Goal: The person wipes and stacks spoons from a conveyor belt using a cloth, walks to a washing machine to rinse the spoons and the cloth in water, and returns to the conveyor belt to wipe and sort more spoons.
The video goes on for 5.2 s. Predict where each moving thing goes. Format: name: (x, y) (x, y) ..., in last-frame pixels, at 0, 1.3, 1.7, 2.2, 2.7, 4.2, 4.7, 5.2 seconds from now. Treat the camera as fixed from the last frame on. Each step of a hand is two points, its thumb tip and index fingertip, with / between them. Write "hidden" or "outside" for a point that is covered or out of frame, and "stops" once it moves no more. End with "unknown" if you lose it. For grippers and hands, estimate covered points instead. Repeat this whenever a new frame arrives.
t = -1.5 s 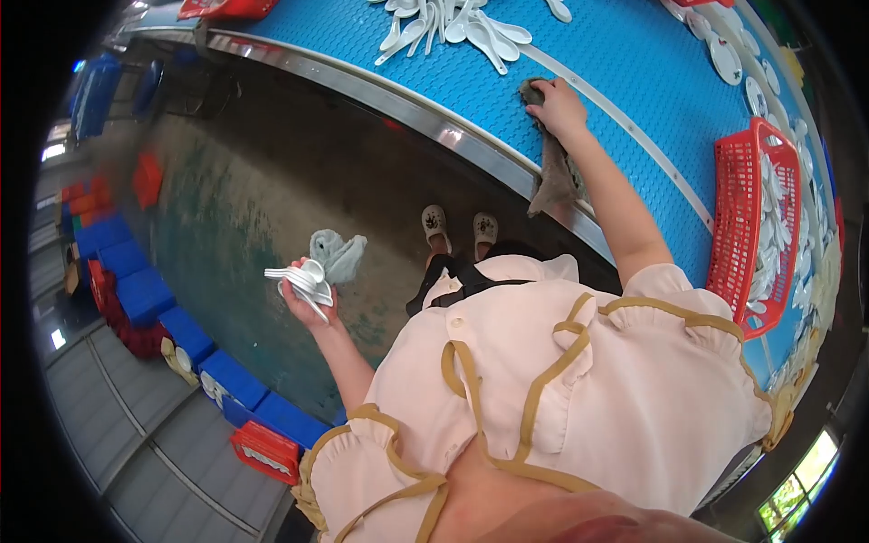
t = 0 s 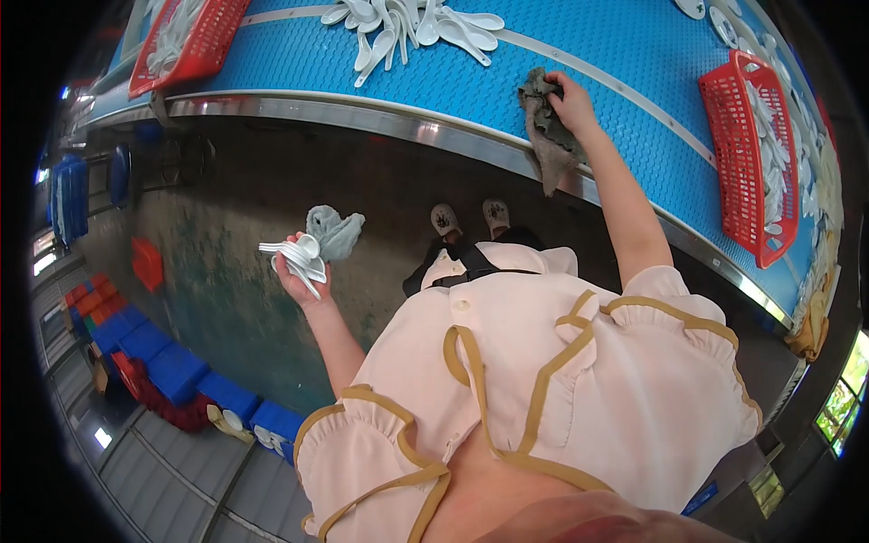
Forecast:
dark gray rag: (547, 129) (548, 129) (587, 146) (690, 332) (622, 401) (636, 473) hidden hidden
pale green cloth: (334, 232) (341, 241) (351, 209) (469, 189) (666, 301) (755, 311) (764, 254) (765, 184)
bunch of white spoons: (300, 258) (308, 271) (312, 232) (404, 173) (628, 253) (757, 279) (763, 273) (745, 165)
left hand: (278, 253)/(288, 238) (286, 268)/(295, 253) (290, 223)/(302, 209) (399, 157)/(419, 151) (669, 262)/(674, 267) (771, 293)/(768, 301) (784, 289)/(779, 294) (775, 166)/(774, 164)
right hand: (547, 93)/(545, 76) (547, 85)/(533, 75) (625, 147)/(623, 130) (698, 348)/(702, 342) (632, 408)/(627, 407) (641, 483)/(635, 482) (805, 337)/(805, 330) (753, 230)/(748, 227)

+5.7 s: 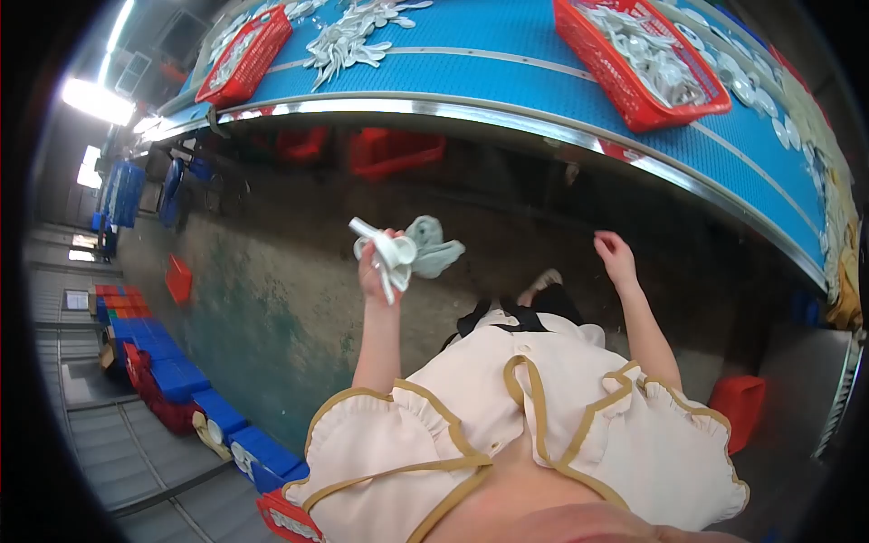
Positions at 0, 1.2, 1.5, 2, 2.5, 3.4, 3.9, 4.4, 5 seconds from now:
pale green cloth: (432, 247) (610, 152) (555, 177) (522, 104) (665, 262) (580, 165) (402, 80) (400, 56) (451, 29)
bunch of white spoons: (387, 254) (438, 69) (438, 43) (446, 40) stops
left hand: (369, 241)/(386, 233) (433, 40)/(433, 46) (454, 33)/(441, 16) (508, 110)/(533, 110) (643, 296)/(648, 291) (582, 167)/(586, 165) (379, 75)/(389, 76) (392, 48)/(400, 46) (420, 43)/(419, 45)
right hand: (595, 247)/(595, 240) (636, 140)/(618, 136) (591, 160)/(587, 166) (543, 92)/(550, 96) (697, 240)/(681, 233) (602, 186)/(607, 185) (447, 71)/(451, 59) (400, 51)/(404, 47) (436, 44)/(441, 38)

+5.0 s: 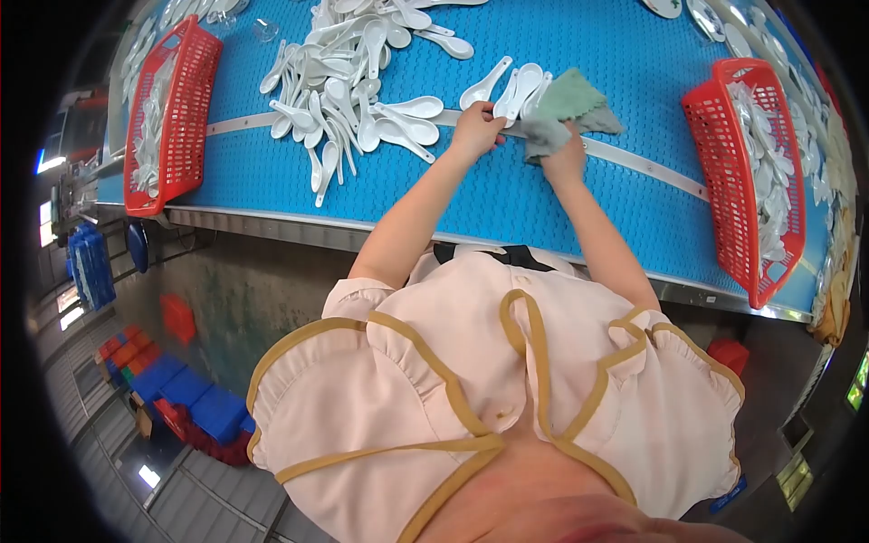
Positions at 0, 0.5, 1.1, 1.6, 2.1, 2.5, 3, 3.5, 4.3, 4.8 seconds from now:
pale green cloth: (566, 113) (584, 153) (494, 140) (479, 133) (510, 91) (539, 101) (587, 139) (578, 127) (540, 154) (616, 195)
white soup spoon: (506, 99) (502, 126) (418, 146) (396, 168) (476, 146) (469, 135) (474, 128) (464, 136) (445, 151) (441, 142)
white soup spoon: (483, 86) (483, 86) (483, 86) (463, 135) (492, 109) (481, 99) (491, 105) (518, 118) (468, 157) (466, 147)
white soup spoon: hidden hidden hidden hidden hidden (535, 143) (535, 143) (535, 143) (518, 131) (531, 160)
left hand: (505, 122)/(493, 111) (504, 151)/(497, 139) (393, 132)/(418, 130) (402, 138)/(408, 142) (489, 138)/(473, 121) (494, 119)/(480, 112) (502, 124)/(484, 113) (520, 139)/(517, 115) (441, 114)/(451, 123) (465, 112)/(466, 118)
right hand: (538, 137)/(547, 125) (565, 153)/(564, 139) (496, 131)/(492, 111) (476, 126)/(484, 114) (512, 102)/(525, 86) (530, 134)/(539, 117) (582, 129)/(600, 122) (576, 141)/(584, 128) (534, 178)/(526, 160) (607, 193)/(624, 170)

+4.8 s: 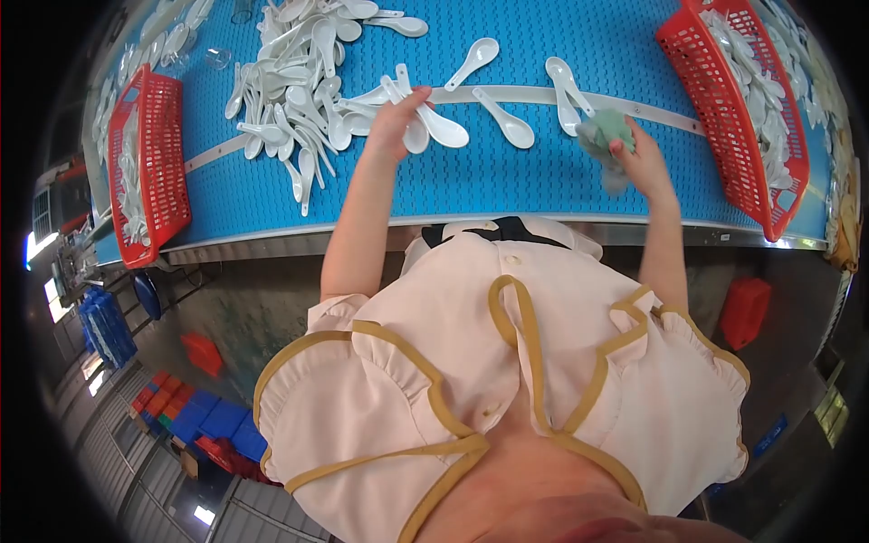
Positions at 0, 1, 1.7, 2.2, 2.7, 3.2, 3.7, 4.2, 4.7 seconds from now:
pale green cloth: (606, 143) (624, 155) (624, 155) (624, 155) (624, 155) (624, 155) (608, 146) (514, 104) (359, 97)
bunch of white spoons: hidden (425, 92) (515, 106) (747, 50) hidden hidden hidden hidden hidden
white soup spoon: hidden hidden hidden (587, 21) (587, 21) outside hidden hidden hidden
white soup spoon: hidden hidden hidden (385, 132) (407, 128) (416, 100) (414, 94) (502, 66) (273, 176)
white soup spoon: hidden hidden hidden hidden (382, 92) (382, 92) (382, 92) (382, 92) (358, 109)
left hand: (428, 88)/(432, 93) (449, 91)/(432, 83) (471, 59)/(521, 67) (373, 98)/(361, 82) (393, 141)/(383, 119) (393, 102)/(416, 99) (378, 91)/(424, 86) (513, 105)/(488, 76) (281, 155)/(293, 154)
right hand: (595, 141)/(608, 114) (499, 133)/(504, 106) (520, 92)/(501, 90) (780, 58)/(752, 20) (601, 40)/(615, 26) (623, 32)/(630, 23) (609, 157)/(616, 130) (512, 92)/(505, 76) (375, 111)/(356, 87)

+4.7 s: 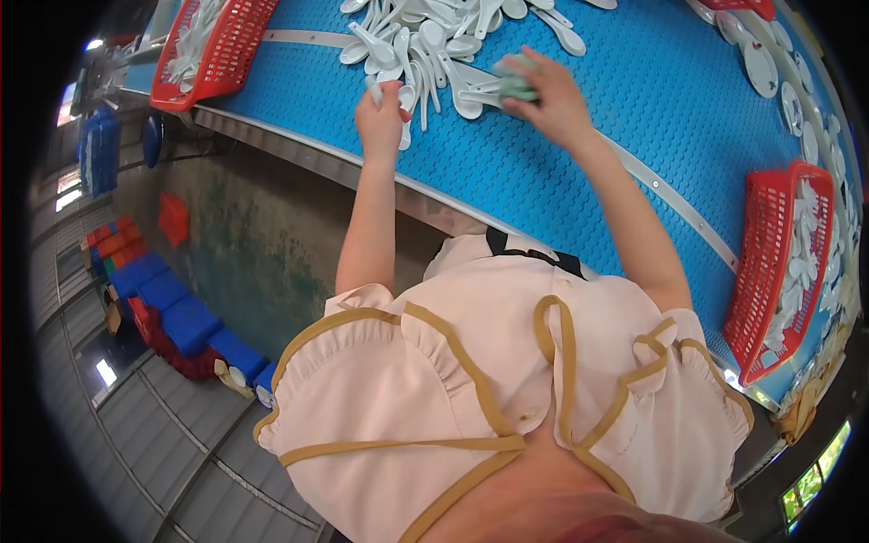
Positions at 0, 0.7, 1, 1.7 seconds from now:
pale green cloth: (513, 81) (591, 100) (567, 112) (587, 38)
white soup spoon: (379, 98) (486, 74) hidden hidden
white soup spoon: (489, 86) (566, 87) (598, 90) hidden
white soup spoon: (483, 98) (535, 105) (529, 104) (535, 119)
left hand: (395, 82)/(405, 88) (507, 81)/(497, 79) (488, 38)/(467, 14) (523, 114)/(520, 95)
right hand: (516, 102)/(514, 70) (565, 115)/(571, 89) (547, 141)/(544, 116) (571, 55)/(581, 30)

